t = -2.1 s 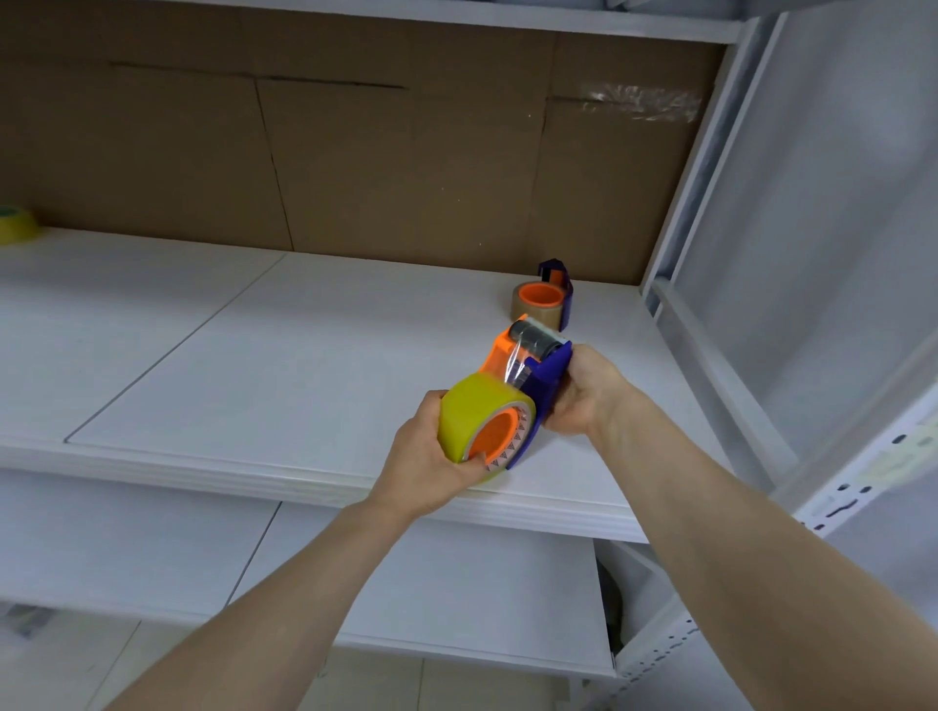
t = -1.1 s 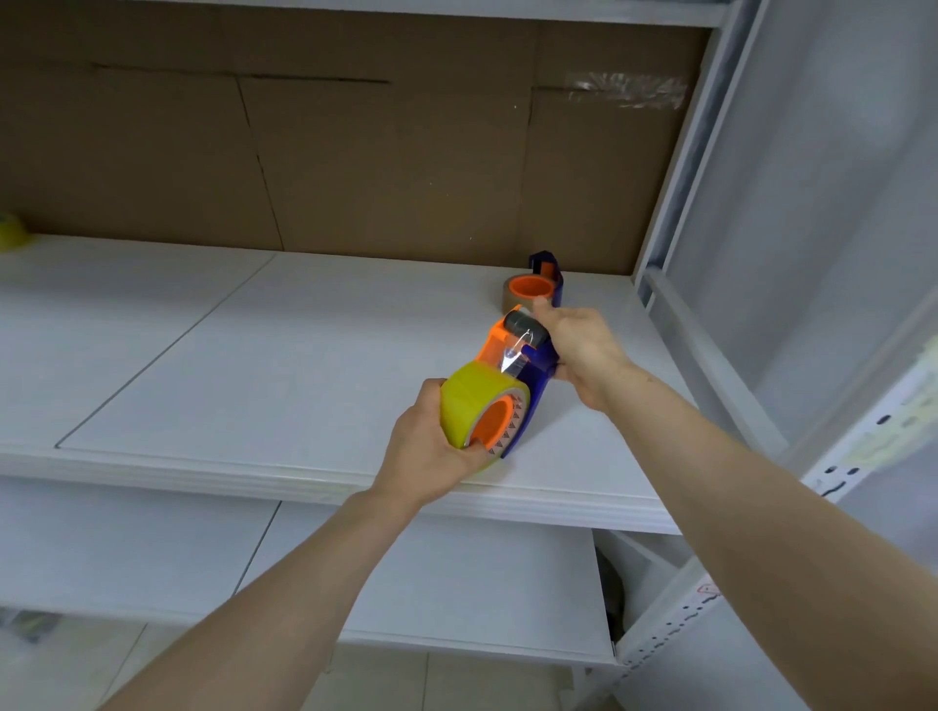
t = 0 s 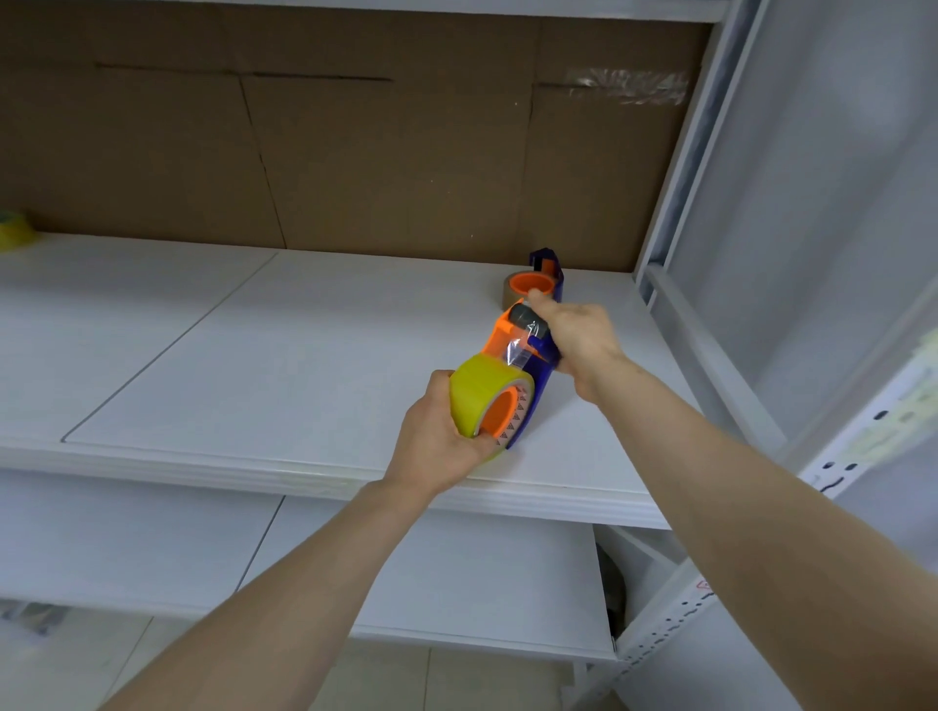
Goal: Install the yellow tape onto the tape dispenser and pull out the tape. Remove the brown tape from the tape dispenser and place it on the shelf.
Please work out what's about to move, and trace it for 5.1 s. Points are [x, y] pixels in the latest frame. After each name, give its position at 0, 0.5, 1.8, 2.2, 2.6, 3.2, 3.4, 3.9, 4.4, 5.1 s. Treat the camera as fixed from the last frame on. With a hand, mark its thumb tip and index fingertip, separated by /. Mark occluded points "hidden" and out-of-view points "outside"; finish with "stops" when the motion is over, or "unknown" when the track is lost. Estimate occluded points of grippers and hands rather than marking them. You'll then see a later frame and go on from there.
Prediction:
blue and orange tape dispenser: [522, 361] [518, 354] [609, 364] [609, 374] [618, 356] stops
yellow tape roll: [491, 399] [492, 394] [637, 397] [646, 394] [620, 378] stops
blue and orange tape dispenser: [541, 276] [541, 276] [541, 276] [541, 276] [541, 276] [541, 275] [522, 285] [492, 315] [504, 329] [507, 329]
brown tape roll: [526, 289] [526, 289] [526, 289] [526, 289] [526, 289] [521, 297] [502, 310] [475, 344] [487, 351] [489, 347]
left hand: [509, 431]/[470, 372] [496, 417]/[466, 368] [560, 367]/[525, 365] [523, 355]/[496, 356] [461, 352]/[449, 353] [424, 338]/[418, 342] [421, 343]/[414, 347] [441, 359]/[427, 350] [478, 394]/[452, 343] [511, 392]/[464, 333]
right hand: [529, 298]/[533, 313] [536, 294]/[521, 321] [632, 383]/[643, 380] [590, 333]/[597, 321] [537, 320]/[531, 316] [514, 306]/[523, 290] [503, 326]/[510, 302] [481, 356]/[485, 347] [501, 364]/[493, 340] [497, 362]/[490, 343]

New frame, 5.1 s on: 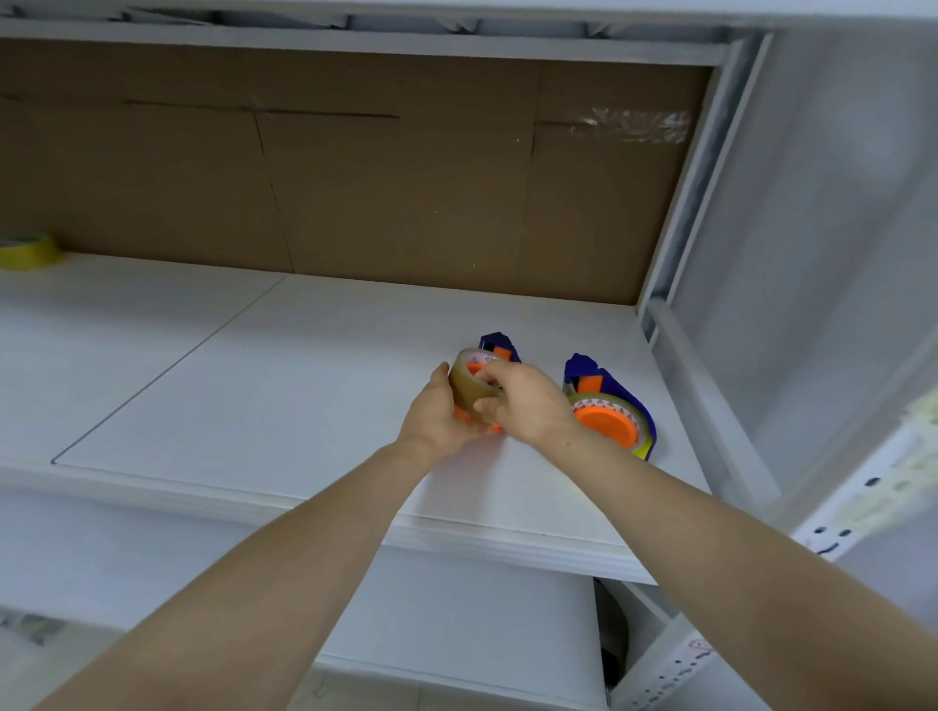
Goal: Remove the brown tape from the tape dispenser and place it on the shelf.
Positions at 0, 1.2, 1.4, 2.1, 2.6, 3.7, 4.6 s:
blue and orange tape dispenser: [494, 365] [508, 366] [509, 367] [508, 392] [492, 388] stops
brown tape roll: [475, 383] [505, 388] [509, 388] [502, 361] [451, 313] outside outside
left hand: [495, 430]/[452, 367] [530, 426]/[474, 348] [538, 429]/[479, 361] [536, 375]/[474, 317] [437, 279]/[463, 309] outside outside
right hand: [479, 400]/[475, 380] [519, 393]/[506, 361] [528, 395]/[518, 365] [561, 384]/[550, 379] [423, 348]/[465, 289] outside outside

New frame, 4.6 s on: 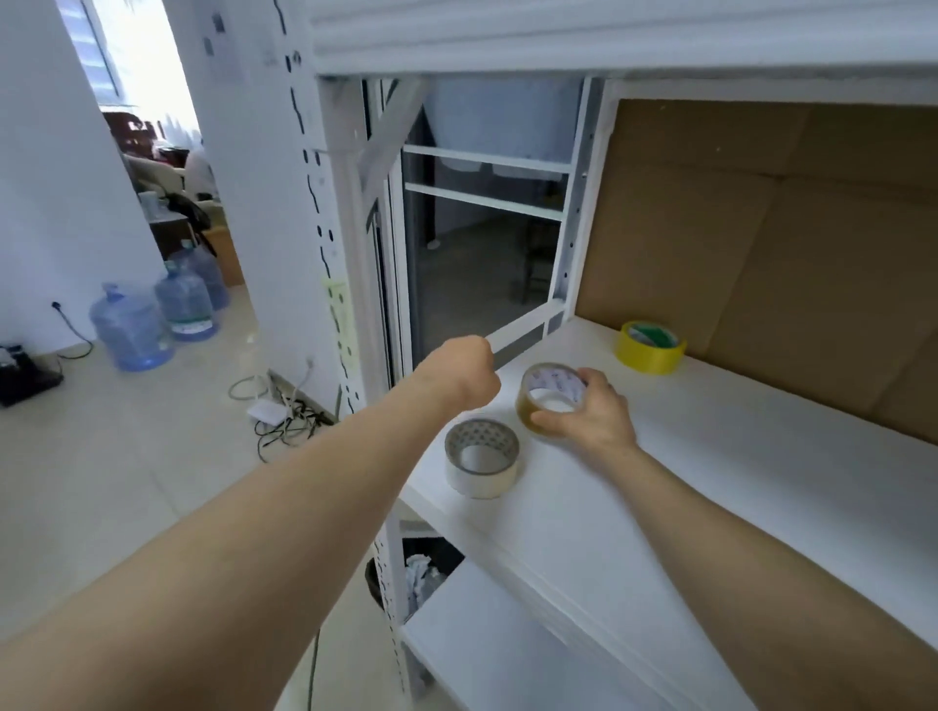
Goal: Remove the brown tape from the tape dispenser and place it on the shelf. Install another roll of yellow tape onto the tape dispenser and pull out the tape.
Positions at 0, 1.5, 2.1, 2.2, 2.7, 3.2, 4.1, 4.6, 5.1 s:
brown tape roll: [553, 399] [538, 415] [538, 415] [538, 415] hidden hidden hidden hidden hidden
yellow tape roll: [649, 347] [662, 364] outside outside hidden hidden hidden hidden hidden
left hand: [480, 374]/[485, 376] [581, 351]/[575, 359] outside outside unknown
right hand: [530, 414]/[578, 375] [648, 378]/[668, 369] outside outside unknown

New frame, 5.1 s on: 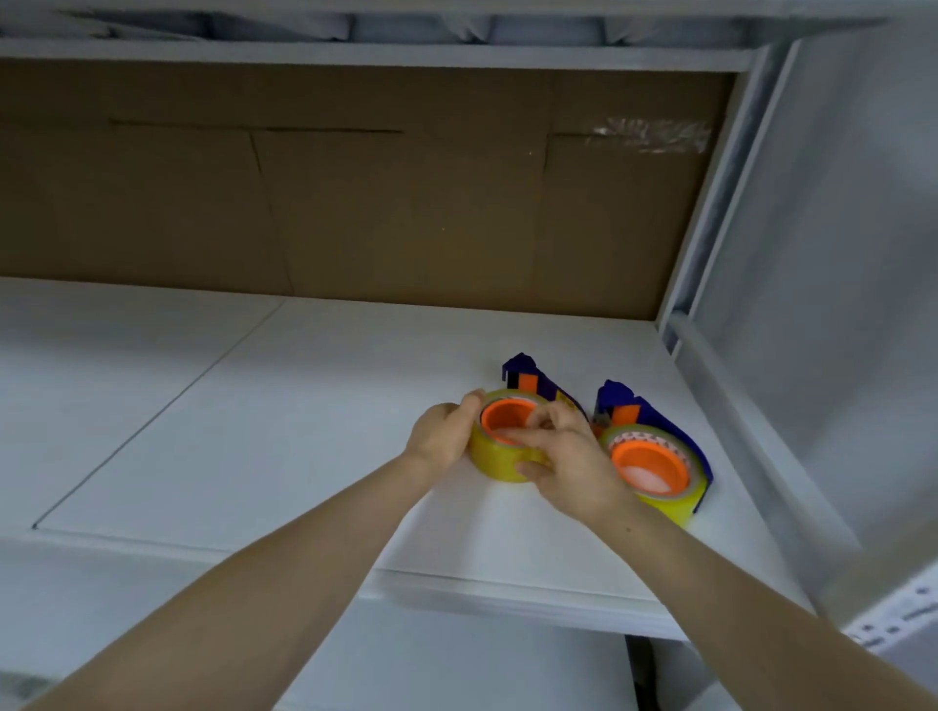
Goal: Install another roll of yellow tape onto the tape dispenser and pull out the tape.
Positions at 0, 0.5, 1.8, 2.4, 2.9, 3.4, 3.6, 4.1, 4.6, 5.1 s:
blue and orange tape dispenser: [526, 399] [516, 384] [513, 358] [516, 355] [520, 361] [518, 360] stops
yellow tape roll: [511, 435] [492, 388] [511, 416] [511, 417] [505, 419] [507, 422] [506, 426] stops
left hand: [479, 388]/[485, 433] [453, 355]/[481, 394] [511, 397]/[525, 398] [509, 411]/[530, 394] [499, 376]/[524, 383] [510, 419]/[529, 399] [506, 426]/[527, 406] [511, 430]/[532, 405] [509, 436]/[531, 409] [507, 444]/[530, 415]
right hand: [519, 462]/[495, 420] [493, 407]/[500, 393] [513, 413]/[523, 398] [530, 370]/[532, 386] [506, 436]/[528, 405] [523, 380]/[518, 368] [514, 377]/[515, 376] [515, 389]/[518, 385] [507, 399]/[508, 386] [505, 402]/[505, 393]

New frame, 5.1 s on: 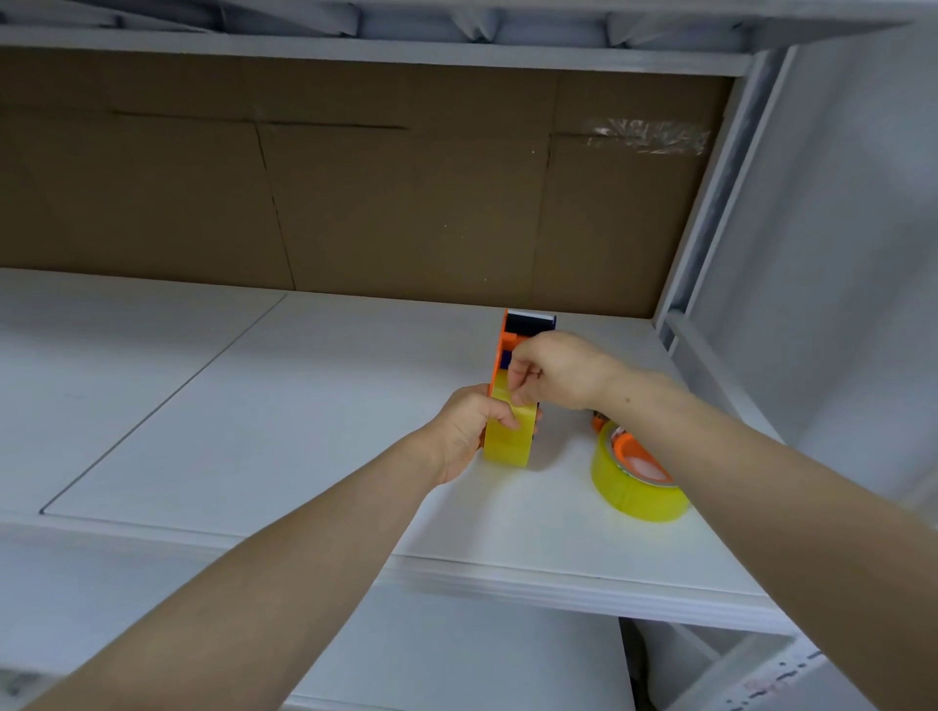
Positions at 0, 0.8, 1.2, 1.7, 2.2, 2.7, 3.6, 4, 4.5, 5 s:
blue and orange tape dispenser: [517, 353] [517, 369] [513, 364] [515, 372] [536, 373] [553, 377] [559, 382] [562, 393] [547, 391] [543, 392]
yellow tape roll: [510, 421] [497, 427] [497, 412] [497, 417] [511, 411] [527, 419] [531, 413] [520, 417] [502, 417] [498, 418]
left hand: [512, 433]/[535, 405] [518, 417]/[525, 410] [518, 357]/[517, 396] [518, 384]/[513, 400] [548, 371]/[533, 404] [556, 397]/[549, 407] [558, 431]/[544, 422] [577, 420]/[540, 423] [532, 408]/[522, 406] [530, 399]/[518, 403]
right hand: [511, 392]/[510, 383] [498, 376]/[509, 379] [519, 336]/[524, 338] [518, 351]/[528, 353] [546, 360]/[557, 367] [560, 369]/[575, 383] [586, 365]/[592, 374] [588, 354]/[595, 370] [564, 349]/[579, 359] [559, 380]/[564, 369]

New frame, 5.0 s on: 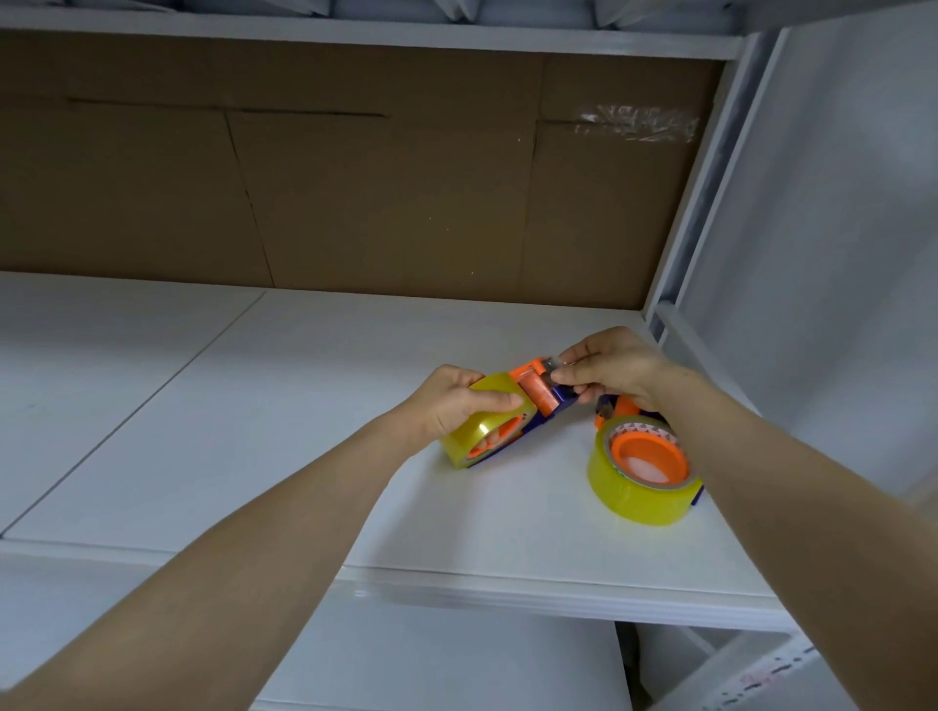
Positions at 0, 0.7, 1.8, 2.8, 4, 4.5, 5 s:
blue and orange tape dispenser: [535, 393] [537, 395] [527, 387] [527, 383] [518, 383] stops
left hand: [522, 401]/[509, 405] [525, 394]/[508, 403] [513, 394]/[504, 400] [498, 379]/[492, 400] [479, 380]/[480, 403] stops
right hand: [551, 379]/[555, 368] [562, 391]/[572, 380] [559, 344]/[558, 346] [563, 328]/[563, 339] [535, 332]/[537, 350] [560, 336]/[541, 350] [553, 347]/[546, 347]

